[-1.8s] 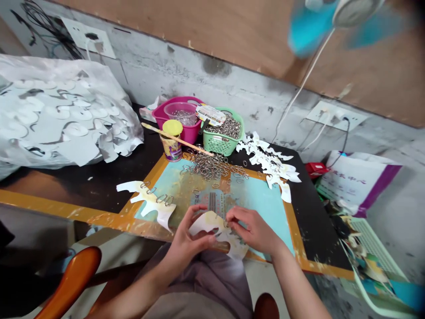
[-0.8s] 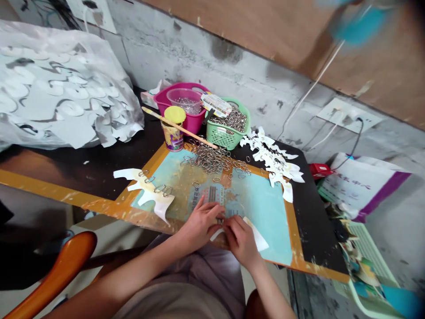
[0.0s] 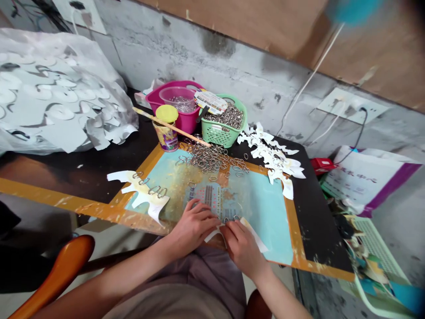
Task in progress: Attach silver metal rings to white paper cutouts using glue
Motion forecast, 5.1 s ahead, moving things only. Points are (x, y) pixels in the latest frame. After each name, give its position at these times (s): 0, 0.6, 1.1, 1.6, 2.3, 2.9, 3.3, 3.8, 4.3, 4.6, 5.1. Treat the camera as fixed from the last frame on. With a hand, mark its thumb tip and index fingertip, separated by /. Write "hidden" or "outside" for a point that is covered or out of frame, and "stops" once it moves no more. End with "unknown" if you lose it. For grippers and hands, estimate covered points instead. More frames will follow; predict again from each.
white paper cutout: (223, 229) (223, 228) (220, 228) (221, 229) (221, 227) (220, 228) (216, 231) stops
left hand: (216, 224)/(220, 226) (215, 227)/(217, 228) (214, 223)/(219, 223) (218, 227)/(218, 225) (209, 227)/(216, 225) (216, 227)/(212, 229) (212, 224)/(215, 228) (207, 228)/(212, 229) (211, 225)/(222, 225) (208, 225)/(213, 231) (204, 225)/(220, 221)
right hand: (227, 235)/(218, 231) (228, 234)/(219, 225) (224, 237)/(222, 214) (224, 239)/(223, 218) (226, 240)/(223, 220) (226, 237)/(219, 223) (221, 236)/(211, 220) (225, 242)/(214, 227) (226, 243)/(212, 228) (225, 240)/(215, 229) (220, 242)/(211, 232)

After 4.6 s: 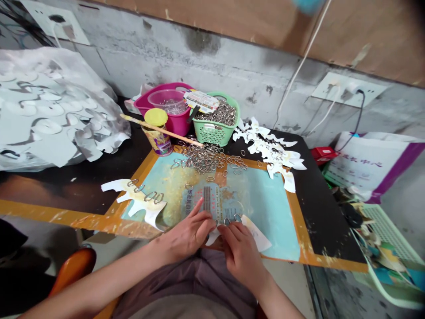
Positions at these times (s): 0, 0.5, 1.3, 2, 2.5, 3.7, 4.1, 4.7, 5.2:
white paper cutout: (217, 232) (215, 234) (216, 233) (215, 235) (216, 235) (209, 236) (208, 247) (213, 240) (216, 242)
left hand: (208, 227)/(214, 233) (203, 228)/(220, 222) (206, 233)/(215, 231) (212, 231)/(209, 235) (211, 233)/(210, 234) (206, 251)/(208, 245) (209, 234)/(204, 245) unknown
right hand: (227, 241)/(215, 231) (222, 244)/(212, 234) (222, 240)/(216, 239) (218, 231)/(219, 238) (222, 236)/(217, 235) (219, 236)/(228, 234) (215, 245)/(228, 261) (217, 240)/(220, 259) (216, 236)/(223, 244)

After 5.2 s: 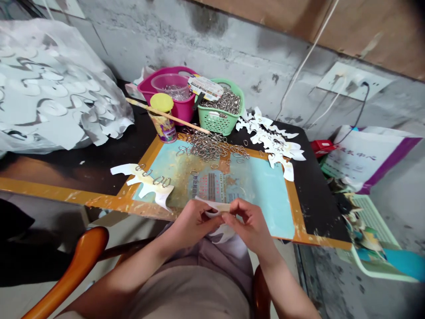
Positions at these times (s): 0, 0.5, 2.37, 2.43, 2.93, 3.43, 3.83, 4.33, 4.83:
white paper cutout: (222, 219) (223, 210) (213, 215) (213, 213) (214, 215) (217, 205) (216, 199) (217, 198) (221, 202)
left hand: (227, 218)/(220, 225) (227, 216)/(219, 220) (196, 185)/(210, 201) (191, 185)/(211, 200) (216, 201)/(205, 206) (215, 205)/(222, 202) (227, 212)/(216, 219) (222, 211)/(207, 221) (228, 217)/(208, 222)
right hand: (224, 213)/(229, 220) (228, 202)/(230, 216) (223, 210)/(224, 219) (223, 209)/(226, 220) (226, 209)/(228, 220) (231, 208)/(230, 214) (232, 206)/(227, 202) (233, 208)/(227, 209) (229, 204)/(234, 195)

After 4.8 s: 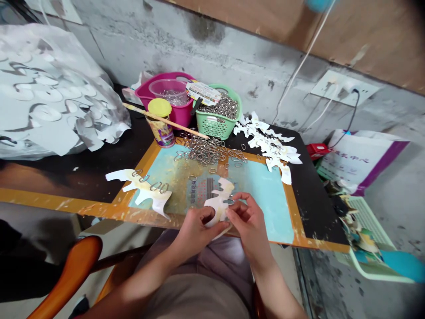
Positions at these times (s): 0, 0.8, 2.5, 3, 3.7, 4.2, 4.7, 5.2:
white paper cutout: (220, 207) (214, 209) (207, 211) (207, 221) (219, 217) (211, 209) (220, 211) (207, 217)
left hand: (228, 223)/(207, 229) (216, 213)/(213, 221) unknown
right hand: (228, 210)/(233, 201) (223, 219)/(230, 235) (233, 226)/(225, 233) (242, 222)/(224, 230) (226, 216)/(230, 225) (240, 198)/(224, 204) (219, 200)/(222, 210) (219, 189)/(215, 186)

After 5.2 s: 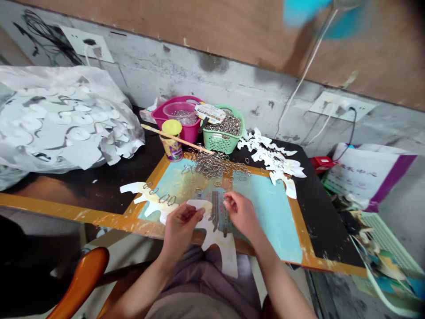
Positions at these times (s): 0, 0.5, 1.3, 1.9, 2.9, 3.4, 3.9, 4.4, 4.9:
white paper cutout: (212, 230) (209, 229) (207, 226) (206, 223) (224, 235) (218, 228) (247, 219) (223, 232) (225, 232)
silver metal ring: hidden (196, 191) (214, 199) (207, 208) (224, 217) hidden hidden hidden hidden
left hand: (207, 209)/(201, 215) (200, 211)/(197, 218) (199, 205)/(195, 213) (203, 205)/(198, 215) (220, 231)/(215, 218) (207, 234)/(212, 218) (212, 227)/(219, 227) (213, 228)/(217, 235) (212, 231)/(220, 232)
right hand: (224, 202)/(220, 199) (198, 193)/(192, 194) (215, 199)/(213, 196) (209, 208)/(211, 208) (228, 218)/(226, 225) (216, 224)/(214, 227) (219, 230)/(218, 236) (224, 232)/(220, 237) (232, 234)/(221, 228)

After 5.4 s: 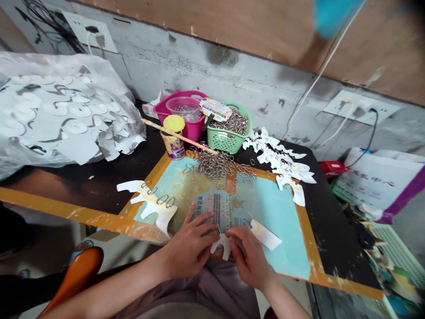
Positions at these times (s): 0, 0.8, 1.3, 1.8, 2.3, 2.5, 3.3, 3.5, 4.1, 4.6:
white paper cutout: (226, 242) (220, 242) (220, 243) (219, 244) (218, 244) (217, 244) (218, 243) (219, 243) (224, 241) (220, 241)
left hand: (207, 245)/(223, 241) (214, 234)/(218, 235) (214, 236)/(222, 236) (210, 239)/(215, 248) (215, 238)/(218, 244) (210, 242)/(216, 247) (204, 246)/(213, 235) (210, 239)/(218, 238) (201, 245)/(214, 246) (213, 242)/(215, 243)
right hand: (233, 246)/(223, 236) (227, 249)/(218, 236) (223, 253)/(213, 243) (221, 247)/(213, 241) (221, 244)/(215, 237) (222, 246)/(212, 233) (223, 245)/(214, 233) (222, 244)/(215, 232) (231, 245)/(226, 230) (225, 250)/(219, 232)

